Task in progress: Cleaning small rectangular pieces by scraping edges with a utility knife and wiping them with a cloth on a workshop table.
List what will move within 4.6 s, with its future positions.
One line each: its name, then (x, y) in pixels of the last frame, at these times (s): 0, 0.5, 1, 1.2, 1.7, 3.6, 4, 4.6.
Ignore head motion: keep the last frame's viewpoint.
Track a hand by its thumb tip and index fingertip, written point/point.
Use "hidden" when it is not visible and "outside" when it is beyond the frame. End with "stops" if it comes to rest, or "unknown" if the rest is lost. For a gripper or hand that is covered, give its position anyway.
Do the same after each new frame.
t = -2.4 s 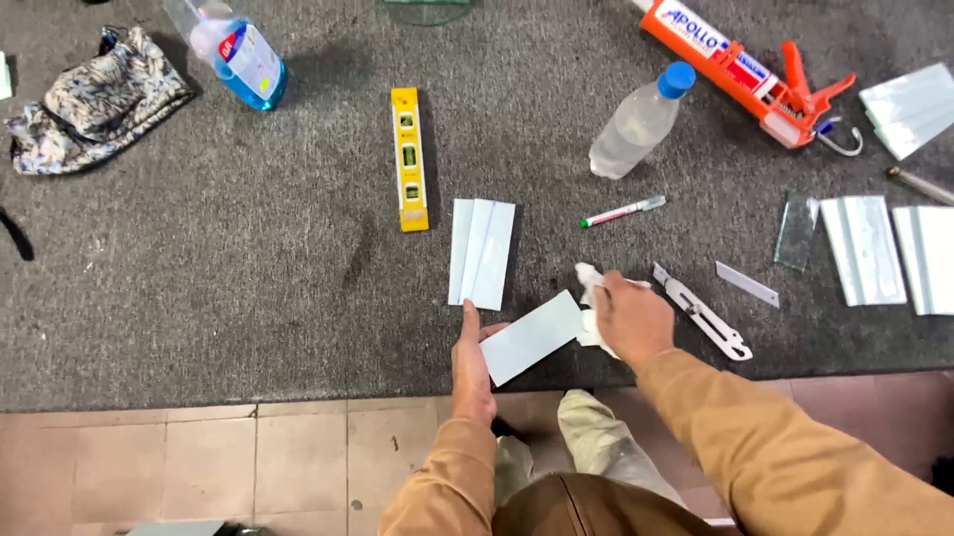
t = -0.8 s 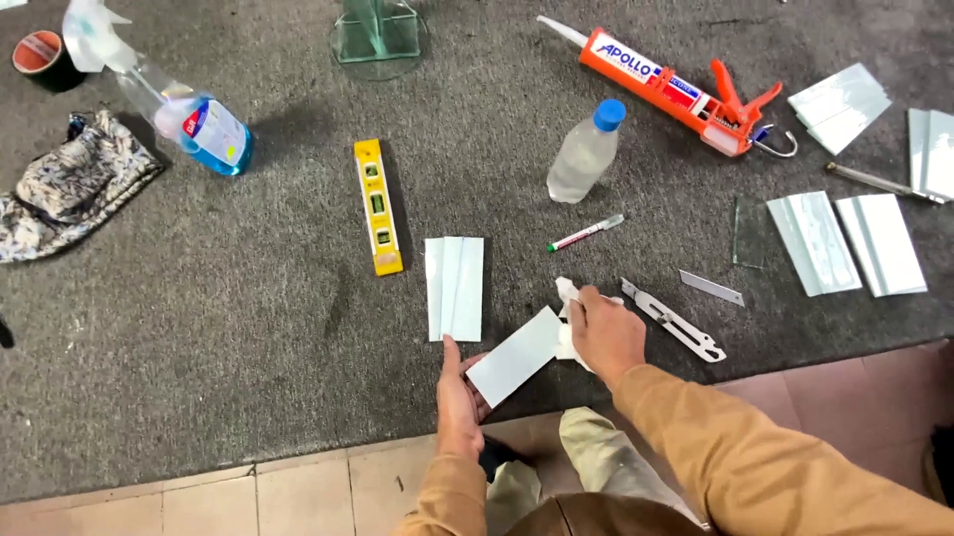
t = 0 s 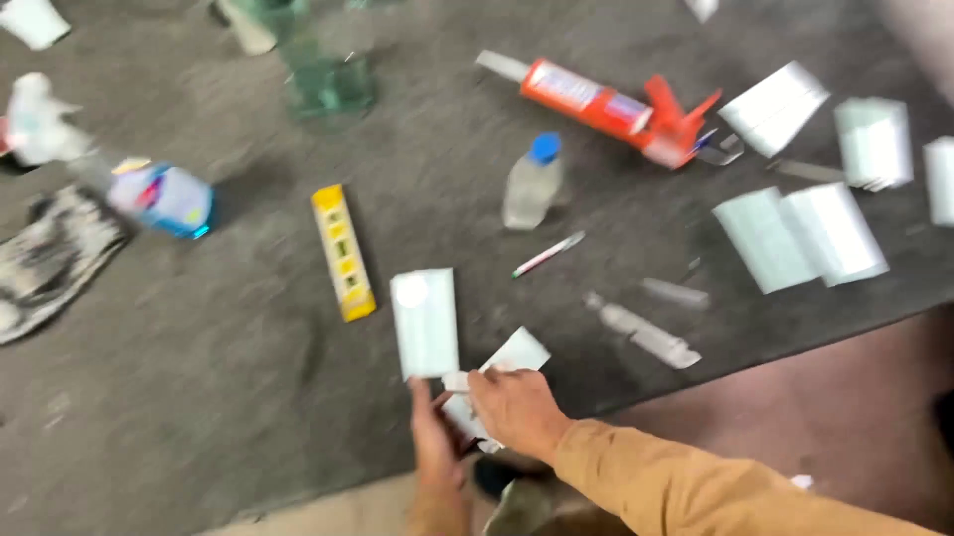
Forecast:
single white rectangular glass piece: (504, 366) (500, 384) (513, 358) (544, 343) (554, 345) hidden (473, 322) (484, 253)
crumpled white wiping cloth: (467, 408) (559, 341) (616, 354) (563, 337) (560, 305) (631, 262) (628, 265) (607, 295)
left hand: (412, 381)/(462, 388) (462, 386)/(468, 389) (503, 397)/(493, 387) (558, 369)/(538, 350) (551, 345)/(508, 355) unknown
right hand: (479, 395)/(487, 394) (560, 315)/(569, 319) (622, 314)/(634, 336) (565, 328)/(572, 327) (592, 278)/(574, 284) (654, 234)/(655, 234) (651, 245)/(648, 233) (624, 284)/(620, 273)

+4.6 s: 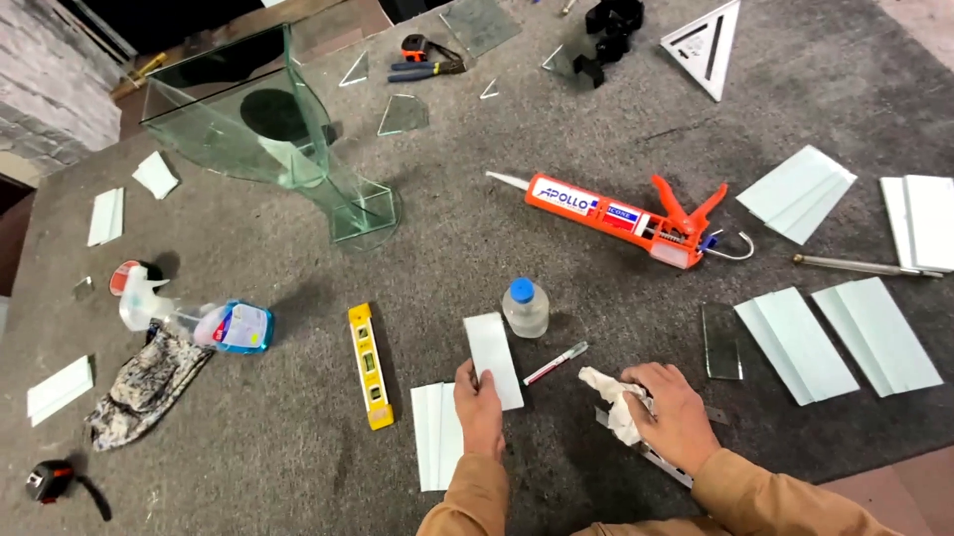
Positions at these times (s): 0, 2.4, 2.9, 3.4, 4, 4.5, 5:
single white rectangular glass piece: (493, 362) (469, 333) stops
stepped stack of white glass pieces: (437, 435) hidden (458, 476) (472, 475) (459, 474) (447, 472) (450, 468)
crumpled white wiping cloth: (617, 404) (517, 388) stops
silver utility knife: (650, 454) (650, 449) (643, 437) (646, 433) (482, 471) (470, 474) (471, 481)
right hand: (628, 397)/(624, 384) (667, 475)/(666, 444) (671, 477)/(663, 443) (669, 467)/(654, 430) (501, 493)/(472, 447) (492, 496)/(457, 452) (507, 508)/(463, 460)

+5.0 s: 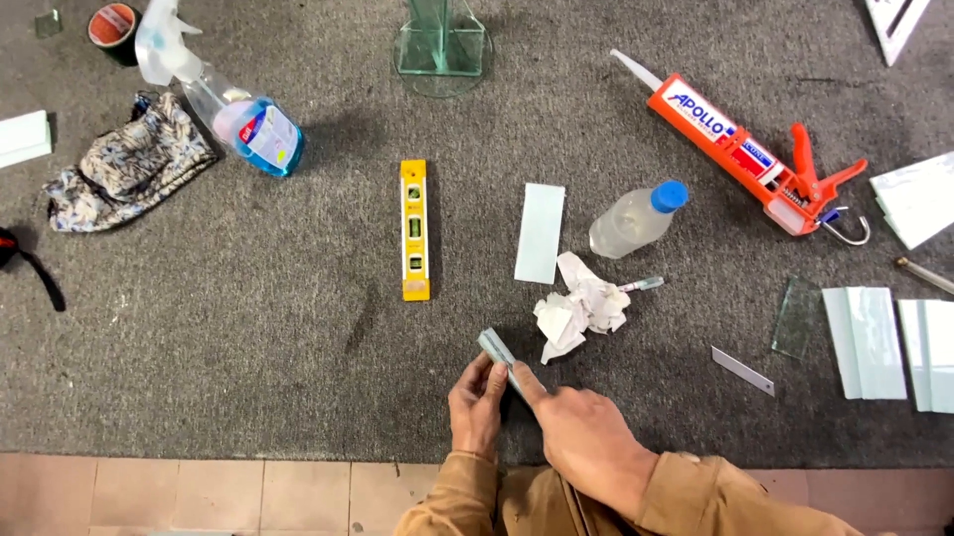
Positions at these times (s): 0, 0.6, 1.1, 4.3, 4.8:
silver utility knife: (523, 386) (542, 401) (559, 425) hidden hidden
right hand: (562, 422)/(521, 363) (588, 455)/(545, 390) (598, 478)/(557, 407) unknown

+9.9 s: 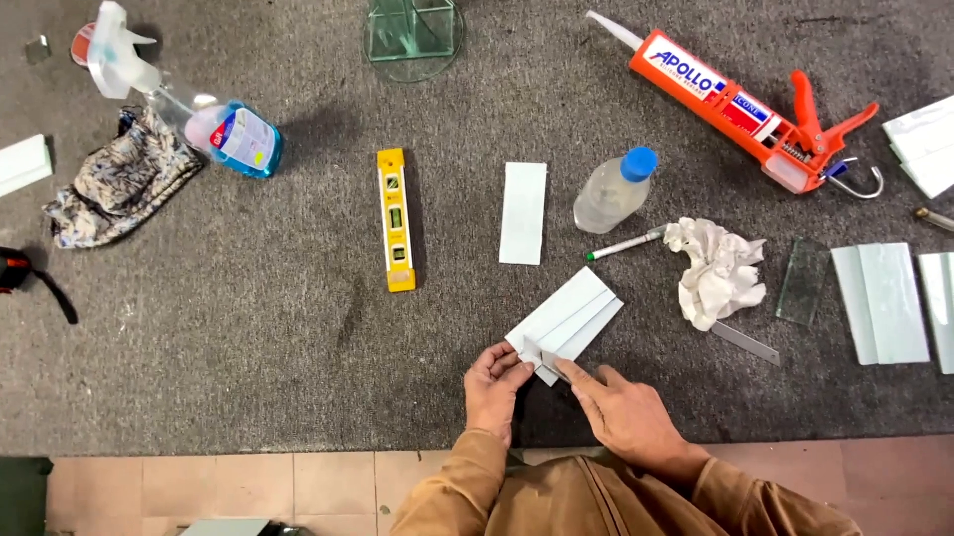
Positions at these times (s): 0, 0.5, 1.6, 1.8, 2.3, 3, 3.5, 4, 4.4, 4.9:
silver utility knife: (565, 372) (585, 361) (572, 359) (604, 342) (597, 342) (617, 325) (614, 319) (575, 363) (560, 373) (563, 370)
right hand: (577, 391)/(556, 353) (586, 379)/(559, 340) (575, 375)/(558, 342) (597, 348)/(574, 312) (601, 353)/(583, 318) (616, 347)/(599, 314) (618, 343)/(604, 309) (589, 384)/(574, 351) (568, 388)/(551, 356) (572, 386)/(553, 355)

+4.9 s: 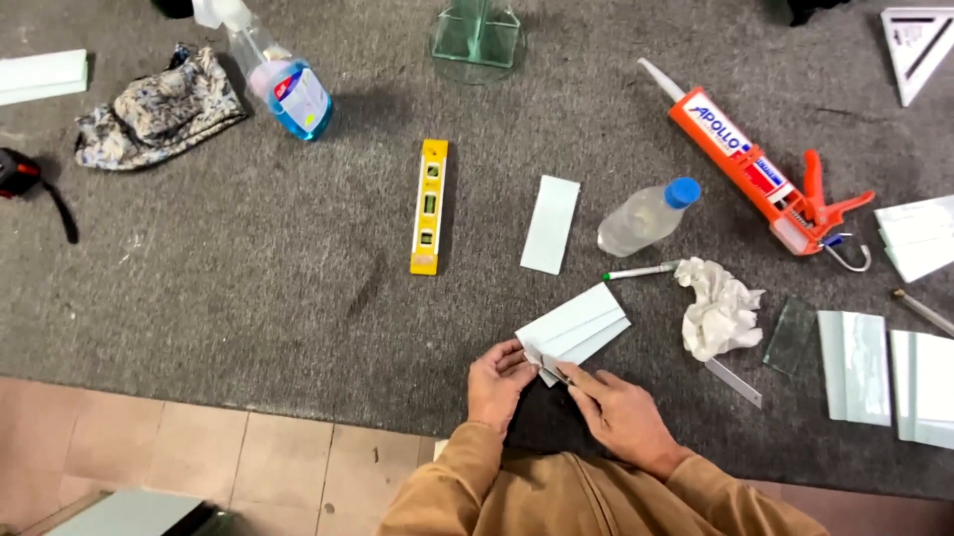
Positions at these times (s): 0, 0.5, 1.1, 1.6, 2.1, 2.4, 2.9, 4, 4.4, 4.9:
stepped stack of white glass pieces: (574, 332) (566, 329) (563, 329) (562, 331) (572, 319) (568, 318) (528, 374) (523, 373) stops
silver utility knife: (563, 377) (599, 362) (611, 366) (593, 356) (601, 356) (625, 368) (585, 386) (577, 357) (568, 407) (554, 407)
left hand: (535, 365)/(524, 342) (533, 366)/(522, 343) (532, 364)/(519, 341) (531, 364)/(520, 342) (559, 364)/(523, 315) (527, 337)/(517, 307) (496, 330)/(505, 311) (548, 428)/(482, 390) (540, 427)/(483, 391) (537, 431)/(484, 393)
right hand: (571, 394)/(556, 362) (597, 375)/(587, 341) (614, 368)/(602, 357) (600, 368)/(591, 339) (610, 378)/(599, 346) (638, 392)/(625, 357) (607, 405)/(583, 378) (596, 377)/(570, 351) (587, 415)/(556, 393) (577, 430)/(551, 401)

